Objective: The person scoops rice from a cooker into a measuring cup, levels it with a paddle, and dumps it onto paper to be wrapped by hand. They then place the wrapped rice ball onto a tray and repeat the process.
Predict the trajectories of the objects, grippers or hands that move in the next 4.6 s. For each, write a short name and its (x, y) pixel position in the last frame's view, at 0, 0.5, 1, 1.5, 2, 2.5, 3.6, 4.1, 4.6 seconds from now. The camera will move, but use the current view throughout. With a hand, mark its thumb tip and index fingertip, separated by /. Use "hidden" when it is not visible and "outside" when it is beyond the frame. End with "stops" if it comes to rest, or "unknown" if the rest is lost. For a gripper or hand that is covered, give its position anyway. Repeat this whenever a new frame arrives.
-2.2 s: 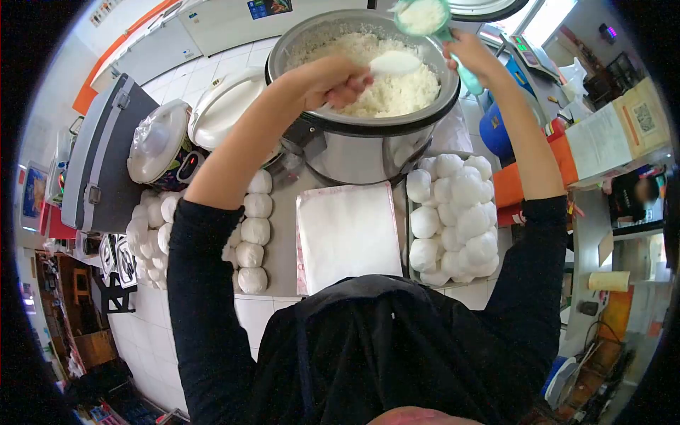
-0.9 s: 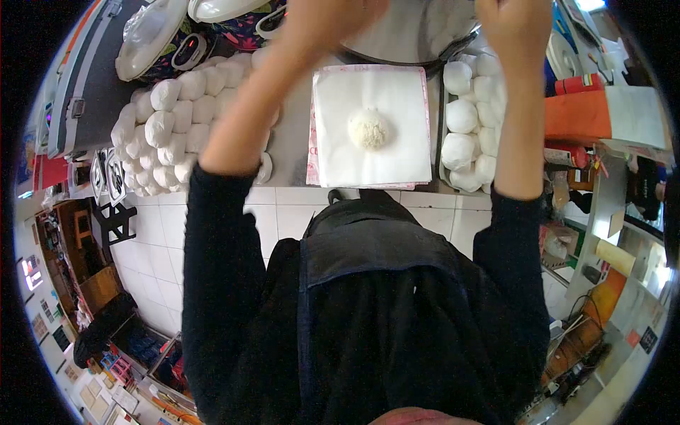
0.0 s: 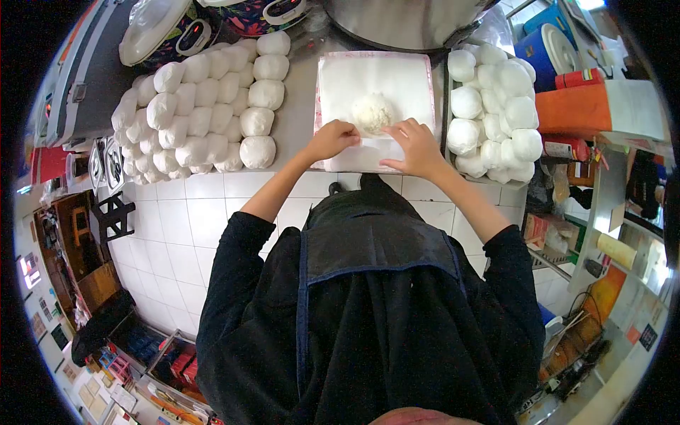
rice portion in white wrapping paper: (373, 114) (373, 127) (374, 116) (374, 119) (368, 138) (366, 122) (371, 118) (362, 120) (361, 113)
left hand: (359, 141)/(355, 140) (331, 156)/(347, 142) (379, 157)/(387, 126) (360, 150)/(379, 133) (360, 135)/(367, 127) (351, 130)/(351, 114) (360, 128)/(364, 122) (354, 124)/(350, 114) (355, 116)/(345, 117)
right hand: (392, 142)/(390, 128) (406, 156)/(397, 149) (380, 73)/(385, 69) (379, 74)/(384, 70) (378, 140)/(376, 132) (396, 133)/(397, 129) (400, 131)/(401, 118) (387, 132)/(387, 122) (376, 124)/(388, 118)

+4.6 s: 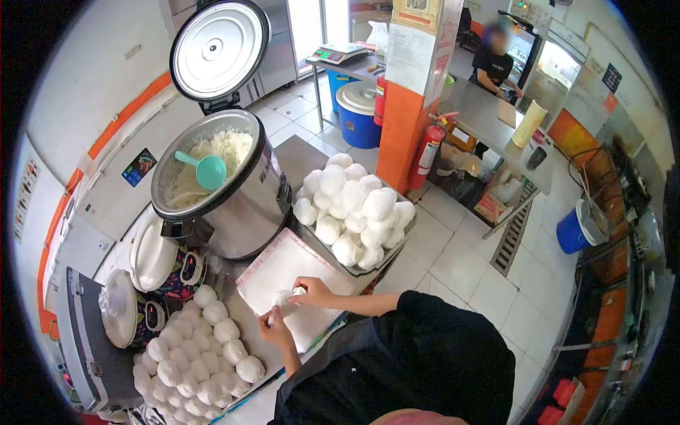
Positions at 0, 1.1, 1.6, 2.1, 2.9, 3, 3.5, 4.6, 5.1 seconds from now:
white rice paddle: (187, 198) (187, 198) (187, 198) (187, 198) (187, 198) (187, 198) (187, 198) (195, 190) (106, 168)
rice portion in white wrapping paper: (284, 300) (276, 303) (284, 291) (319, 180) (200, 302) (198, 302) (202, 297) stops
left hand: (276, 306)/(272, 311) (277, 303)/(268, 300) (277, 293)/(277, 288) (296, 311)/(292, 303) (285, 393)/(279, 390) (281, 386)/(276, 383) (180, 319)/(174, 315) (183, 200)/(178, 195) (126, 190)/(120, 188)
right hand: (292, 299)/(296, 289) (281, 297)/(280, 297) (295, 312)/(291, 295) (308, 201)/(312, 198) (197, 295)/(193, 286) (197, 300)/(188, 287) (161, 182)/(162, 179) (210, 149)/(206, 149) (217, 149)/(216, 148)

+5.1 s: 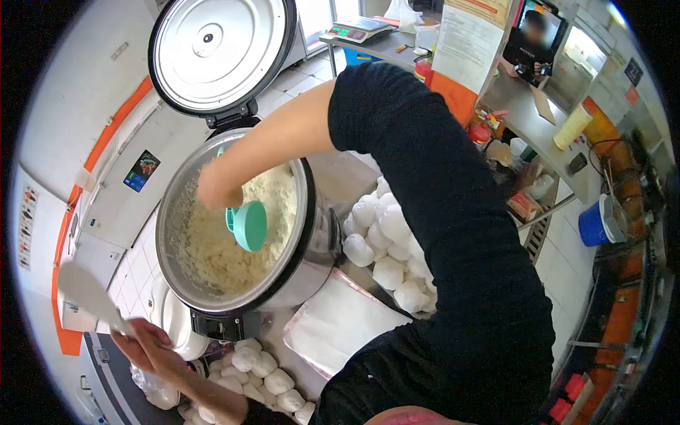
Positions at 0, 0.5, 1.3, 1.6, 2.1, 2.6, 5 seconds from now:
teal measuring cup: (249, 225) (226, 199) (246, 262) (252, 250) (183, 170) (182, 169) hidden
white rice paddle: (90, 294) (138, 354) (159, 344) (150, 319) (172, 216) (176, 209) hidden
left hand: (131, 314)/(120, 303) (178, 343)/(173, 336) (192, 344)/(186, 340) (182, 339)/(176, 321) (174, 259)/(187, 250) (180, 249)/(196, 256) unknown
right hand: (239, 193)/(236, 189) (238, 184)/(232, 180) (251, 248)/(250, 242) (258, 234)/(262, 222) (211, 186)/(226, 188) (216, 185)/(228, 190) unknown

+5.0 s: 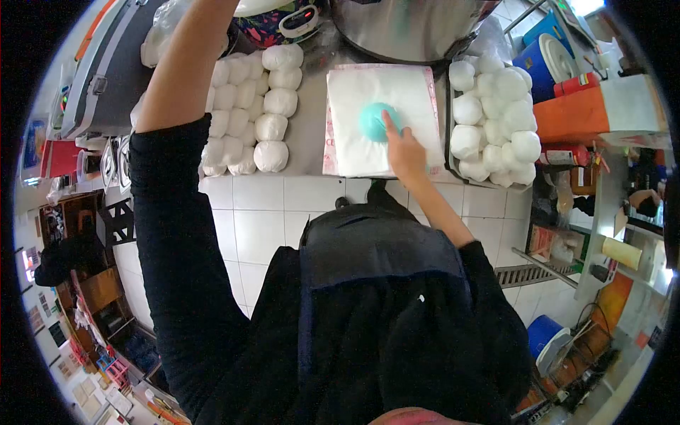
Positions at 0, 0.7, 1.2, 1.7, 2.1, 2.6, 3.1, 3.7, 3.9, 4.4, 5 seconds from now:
rice portion in white wrapping paper: (378, 121) (382, 127) (380, 128) (380, 126) (376, 132) (374, 138) (378, 139) (364, 136) (355, 145) (369, 141) (374, 135)

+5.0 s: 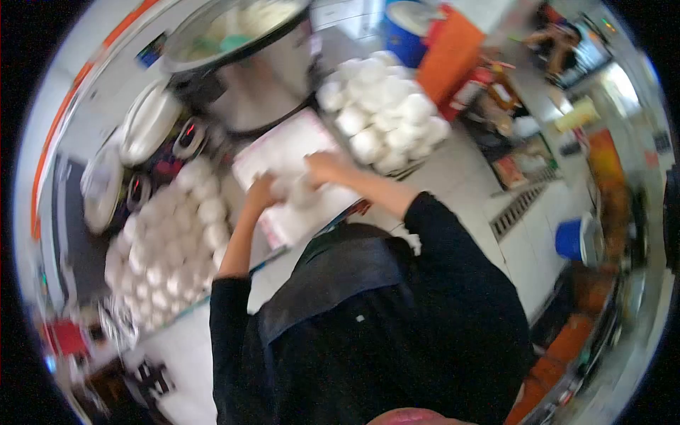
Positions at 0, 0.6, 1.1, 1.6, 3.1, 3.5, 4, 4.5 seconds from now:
teal measuring cup: (232, 44) (232, 44) (232, 44) (232, 44) (239, 48) (251, 64) outside (234, 30)
white rice paddle: (232, 23) (232, 23) (232, 23) (232, 23) (232, 23) (232, 23) (236, 51) (129, 21)
rice portion in white wrapping paper: (299, 191) (299, 195) (291, 191) (283, 184) (199, 194) (196, 199) stops
left hand: (282, 198)/(274, 176) (283, 209)/(280, 203) (275, 199)/(270, 204) (277, 197)/(273, 194) (221, 182)/(186, 182) (170, 41)/(166, 23) (230, 29)/(234, 27) (121, 32)/(112, 27)
right hand: (316, 184)/(313, 164) (315, 191)/(311, 185) (294, 182)/(298, 183) (285, 182)/(279, 178) (196, 27)/(192, 28) (218, 37)/(220, 37) outside (236, 3)/outside

